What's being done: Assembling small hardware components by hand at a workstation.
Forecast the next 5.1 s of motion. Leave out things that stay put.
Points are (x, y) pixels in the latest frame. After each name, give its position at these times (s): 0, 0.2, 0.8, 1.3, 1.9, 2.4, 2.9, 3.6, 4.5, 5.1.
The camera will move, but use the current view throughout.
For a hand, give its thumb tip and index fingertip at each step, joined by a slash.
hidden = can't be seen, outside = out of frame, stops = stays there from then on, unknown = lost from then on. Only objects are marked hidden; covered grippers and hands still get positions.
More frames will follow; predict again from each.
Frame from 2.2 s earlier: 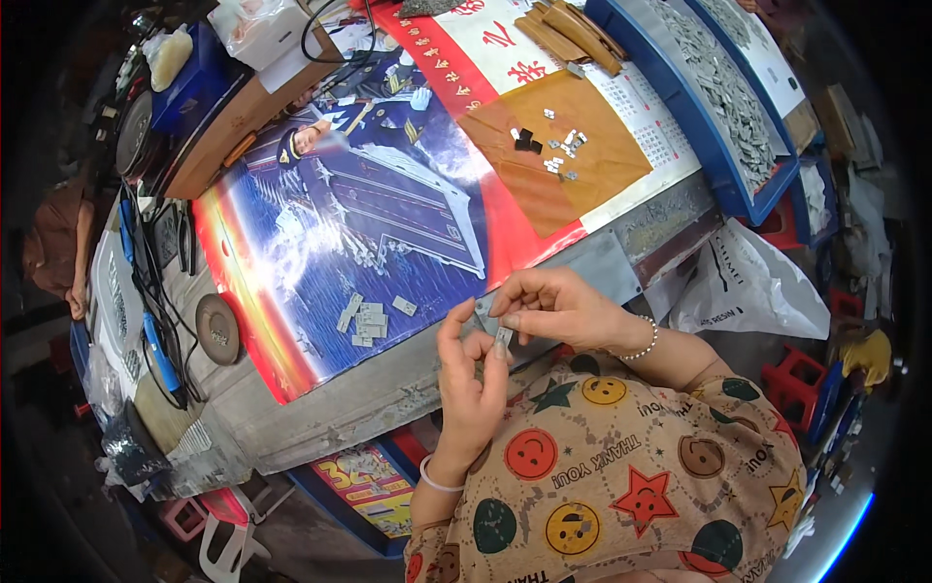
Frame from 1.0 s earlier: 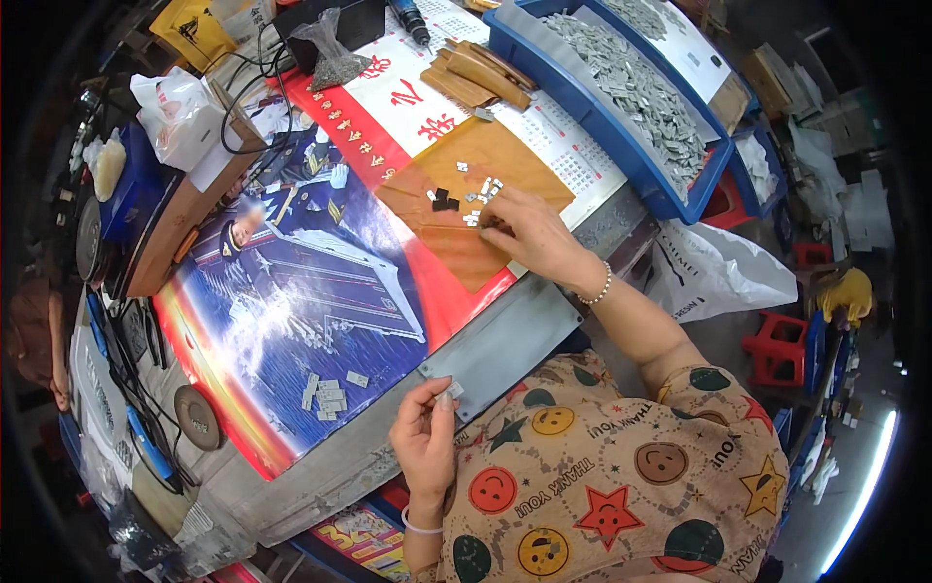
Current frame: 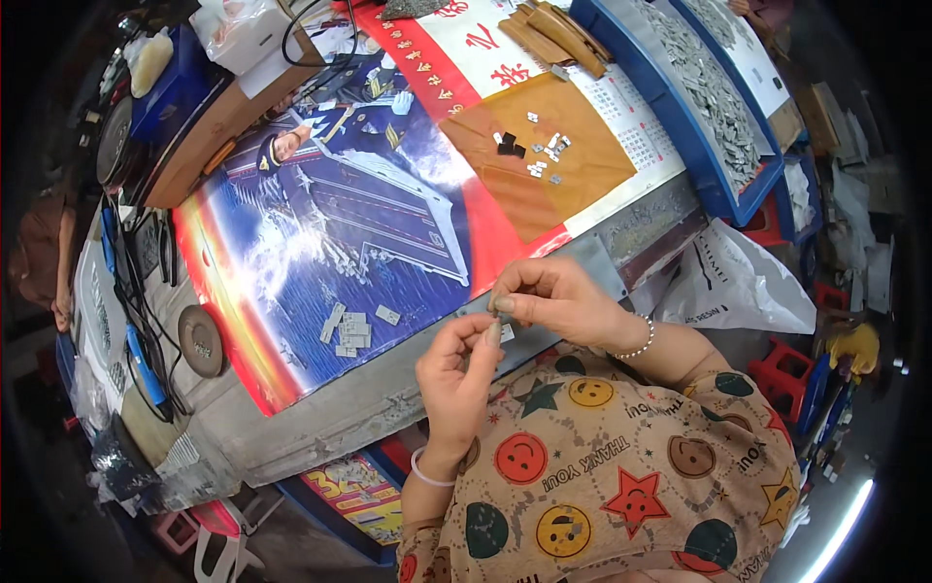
small gray metal plate: (504, 332) (497, 329) (510, 312) (511, 315) (509, 325) (508, 329) (500, 339) (493, 344) (467, 342) (461, 351)
left hand: (490, 329)/(493, 322) (484, 323)/(488, 317) (498, 300)/(500, 293) (496, 298)/(501, 299) (492, 318)/(496, 311) (496, 324)/(496, 321) (486, 328)/(487, 324) (477, 329)/(479, 327) (452, 348)/(429, 322) (459, 361)/(431, 345)
right hand: (501, 302)/(495, 308) (499, 304)/(494, 311) (512, 284)/(506, 288) (553, 198)/(550, 186) (517, 290)/(515, 283) (511, 310)/(499, 301) (511, 325)/(500, 295) (494, 323)/(496, 323) (485, 338)/(490, 331) (478, 343)/(481, 333)

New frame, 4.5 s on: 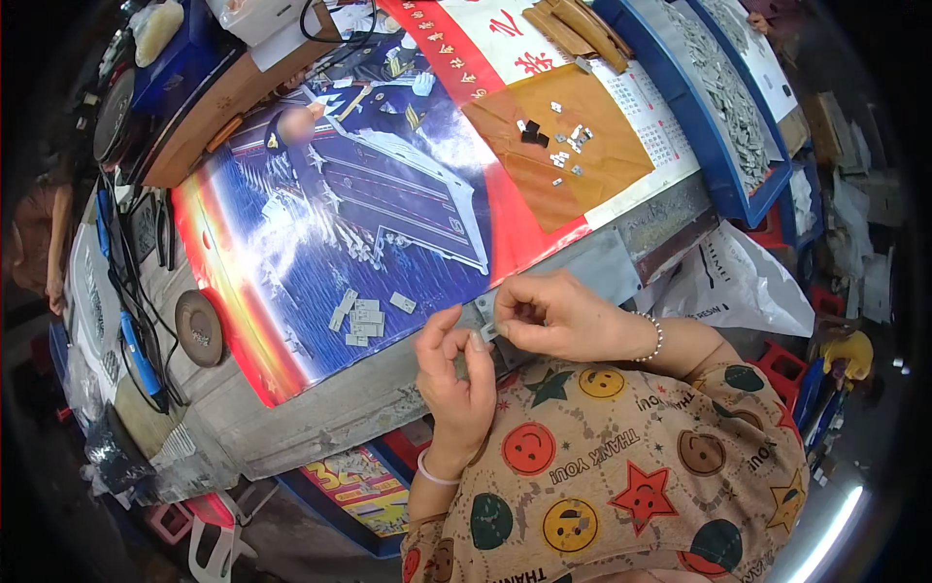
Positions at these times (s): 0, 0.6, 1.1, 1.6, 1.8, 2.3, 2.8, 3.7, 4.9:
small gray metal plate: (488, 332) (482, 341) (485, 348) (484, 346) (487, 345) (499, 347) (507, 347) (361, 81) hidden
left hand: (471, 338)/(448, 311) (478, 351)/(451, 335) (476, 363)/(452, 350) (480, 358)/(455, 340) (473, 353)/(451, 328) (482, 352)/(460, 322) (488, 348)/(468, 318) (415, 373)/(391, 358) (416, 369)/(401, 357)
right hand: (507, 328)/(512, 322) (502, 333)/(504, 323) (495, 339)/(491, 321) (490, 332)/(481, 333) (493, 326)/(483, 333) (509, 341)/(493, 333) (522, 353)/(507, 334) (367, 88)/(365, 75) outside

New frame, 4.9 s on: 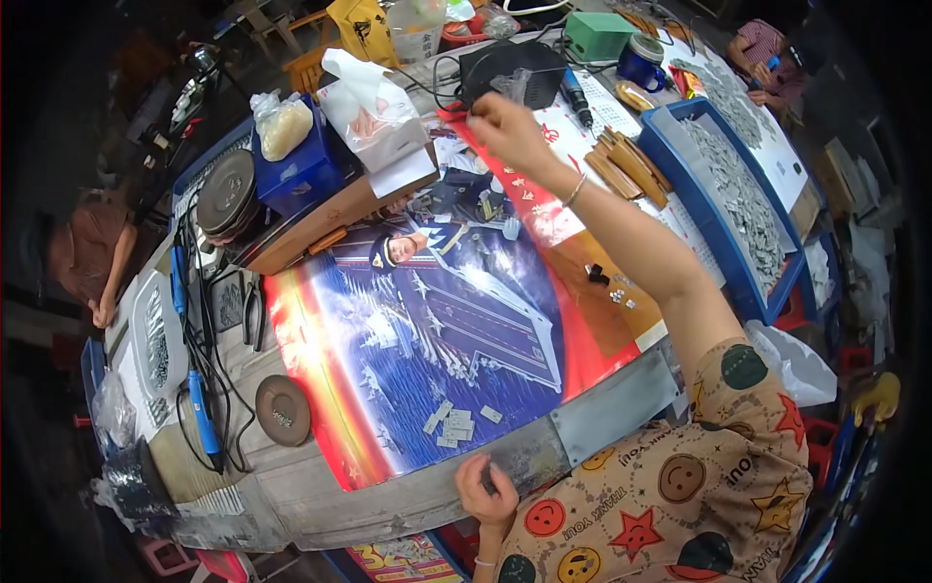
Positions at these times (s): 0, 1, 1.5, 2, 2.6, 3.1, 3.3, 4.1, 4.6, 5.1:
right hand: (473, 121)/(475, 116) (459, 166)/(452, 160) (429, 210)/(426, 197) (433, 203)/(428, 192) (710, 328)/(617, 314) (515, 313)/(478, 285) (464, 218)/(455, 207) (434, 200)/(432, 188) (434, 195)/(432, 184) (451, 203)/(441, 191)

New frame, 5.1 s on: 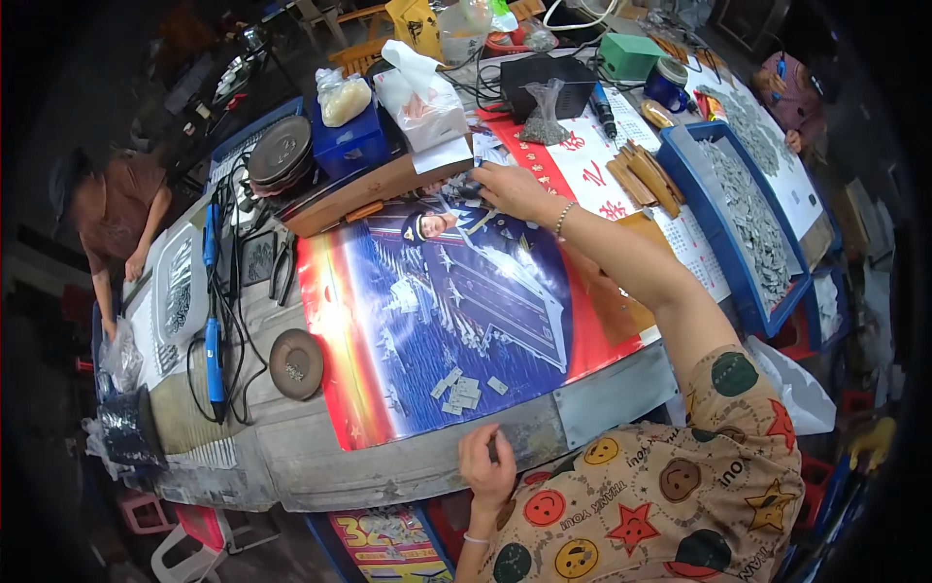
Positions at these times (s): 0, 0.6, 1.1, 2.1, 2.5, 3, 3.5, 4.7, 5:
left hand: (497, 436)/(493, 428) (500, 436)/(496, 426) (501, 437)/(497, 427) (497, 392)/(484, 378) (513, 397)/(504, 383) (518, 393)/(507, 378) stops
right hand: (483, 192)/(475, 180) (468, 180)/(462, 175) (487, 200)/(485, 192) (590, 436)/(584, 426) (587, 435)/(582, 425) (578, 441)/(572, 428) (511, 274)/(503, 241) (440, 219)/(447, 184) (441, 218)/(449, 185)

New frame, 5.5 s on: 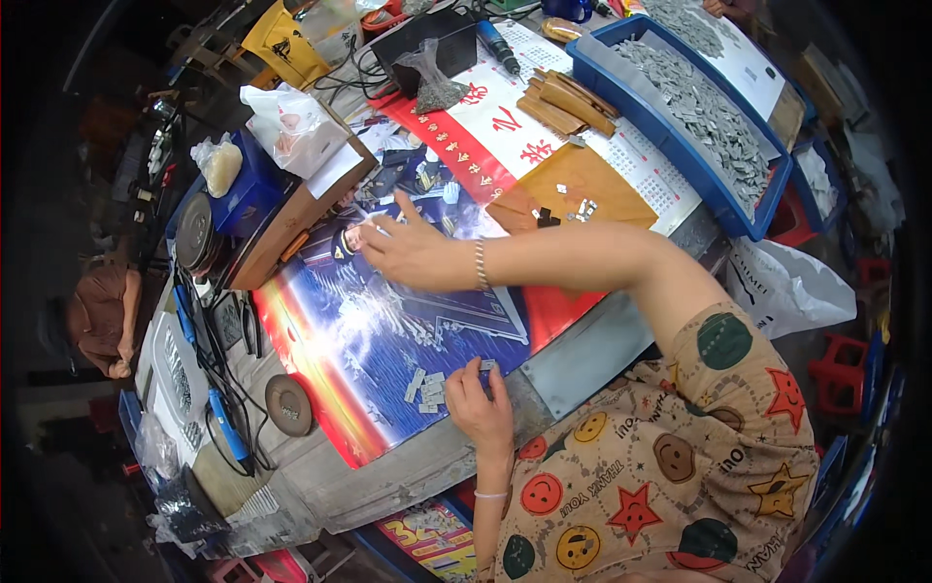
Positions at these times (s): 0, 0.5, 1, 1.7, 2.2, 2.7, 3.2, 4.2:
small gray metal plate: (486, 366) (491, 368) (539, 389) (545, 381) (547, 395) (544, 399) (549, 385) (553, 397)
tiny silver metal clip: (571, 256) (571, 256) (571, 256) (571, 256) (564, 285) (554, 320) (542, 360) hidden
left hand: (494, 370)/(477, 363) (497, 368)/(483, 370) (536, 394)/(520, 376) (543, 391)/(541, 377) (539, 395)/(540, 384) (535, 393)/(537, 388) (538, 378)/(540, 370) (541, 387)/(545, 385)
right hand: (392, 267)/(377, 246) (573, 369)/(558, 348) (546, 384)/(531, 372) (550, 376)/(541, 376) (577, 260)/(586, 251) (566, 264)/(573, 258) (548, 365)/(544, 352) (552, 378)/(550, 376)

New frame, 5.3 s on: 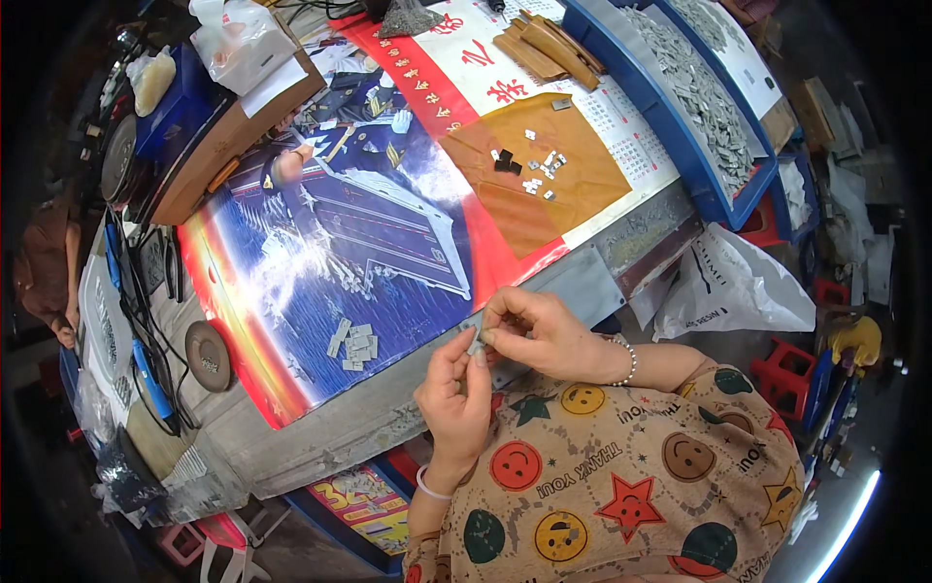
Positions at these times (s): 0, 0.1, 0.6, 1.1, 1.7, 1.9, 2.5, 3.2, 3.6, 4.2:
small gray metal plate: (476, 347) (477, 346) (484, 342) (481, 349) (489, 350) (487, 352) (489, 354) (490, 351) stops
left hand: (477, 355)/(470, 331) (481, 356)/(470, 334) (482, 360)/(472, 339) (479, 355)/(483, 336) stops
right hand: (489, 338)/(494, 333) (486, 340)/(492, 331) (486, 343)/(482, 329) (490, 338)/(481, 329) (511, 349)/(496, 336) (510, 350)/(500, 337) (497, 348)/(495, 337) (503, 341)/(495, 333) stops

